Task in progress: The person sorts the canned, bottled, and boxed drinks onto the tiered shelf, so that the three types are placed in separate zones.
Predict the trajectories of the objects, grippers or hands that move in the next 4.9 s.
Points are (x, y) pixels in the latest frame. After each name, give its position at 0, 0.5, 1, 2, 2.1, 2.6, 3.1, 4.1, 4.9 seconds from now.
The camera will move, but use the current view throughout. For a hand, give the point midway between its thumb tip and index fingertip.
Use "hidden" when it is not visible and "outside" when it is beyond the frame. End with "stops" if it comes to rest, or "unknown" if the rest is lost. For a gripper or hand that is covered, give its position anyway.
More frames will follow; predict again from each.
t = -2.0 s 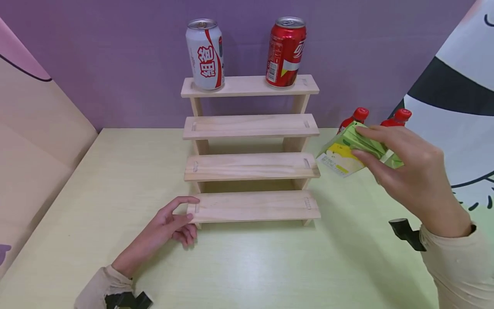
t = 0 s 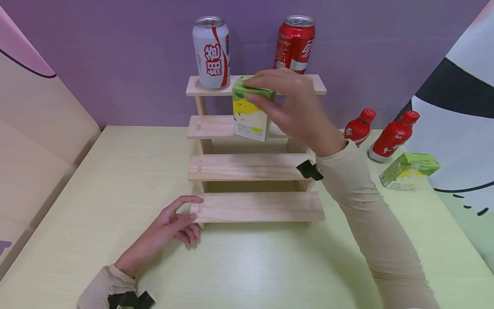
green and yellow juice box: (252, 109) (236, 104) (226, 104) stops
right hand: (255, 97) (237, 90) (228, 89) (256, 88) (260, 89) (287, 112) (306, 121) (332, 144) (352, 156)

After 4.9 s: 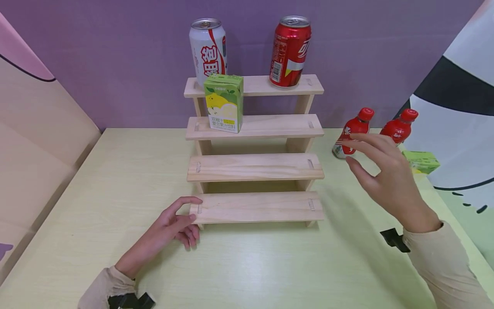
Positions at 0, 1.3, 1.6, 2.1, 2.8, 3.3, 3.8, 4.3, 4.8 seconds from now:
green and yellow juice box: (420, 163) (420, 163) (420, 163) (398, 168) (403, 170) (404, 171) (405, 170) (399, 163) (414, 167)
right hand: (350, 156) (398, 155) (409, 155) (410, 156) (408, 158) (407, 158) (407, 157) (403, 151) (398, 147)

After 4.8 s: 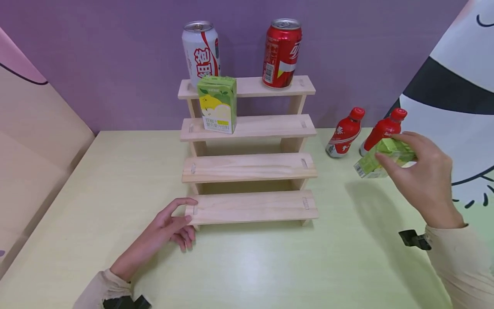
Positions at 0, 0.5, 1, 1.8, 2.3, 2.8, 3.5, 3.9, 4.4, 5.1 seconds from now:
green and yellow juice box: (385, 158) (371, 146) (363, 138) (348, 123) (333, 112) (315, 105) (297, 101) (289, 102) (290, 101) (296, 101)
right hand: (388, 145) (376, 135) (367, 127) (354, 109) (337, 99) (318, 93) (297, 86) (288, 88) (291, 89) (306, 92)

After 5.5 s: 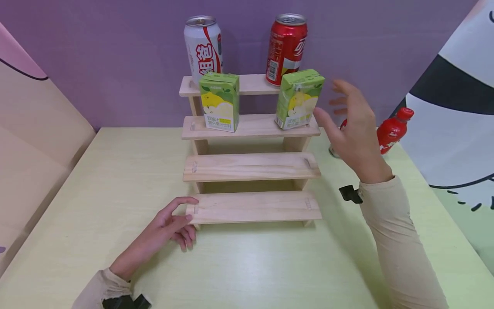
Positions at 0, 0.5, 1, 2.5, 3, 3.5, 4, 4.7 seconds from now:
small red bottle: (339, 140) (339, 140) (339, 140) (347, 133) (347, 132) (346, 132) (345, 130) (351, 133)
right hand: (330, 100) (343, 107) (356, 109) (354, 122) (355, 121) (353, 121) (353, 119) (358, 122)

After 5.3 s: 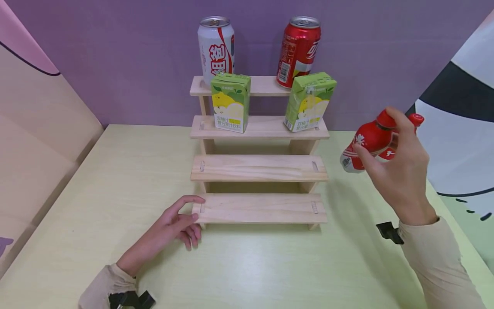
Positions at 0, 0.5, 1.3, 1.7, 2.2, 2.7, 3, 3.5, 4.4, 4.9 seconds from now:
small red bottle: (369, 142) (364, 144) (334, 146) (315, 143) (291, 143) (271, 142) (256, 141) (235, 139) (231, 139) (231, 139)
right hand: (373, 131) (369, 136) (340, 139) (320, 136) (296, 135) (274, 134) (258, 133) (237, 131) stops

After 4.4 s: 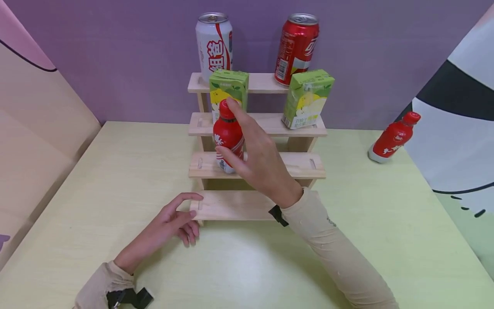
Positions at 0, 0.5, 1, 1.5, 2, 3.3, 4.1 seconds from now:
right hand: (233, 129) (235, 128) (251, 138) (278, 140) (302, 131) (378, 108) (398, 118)

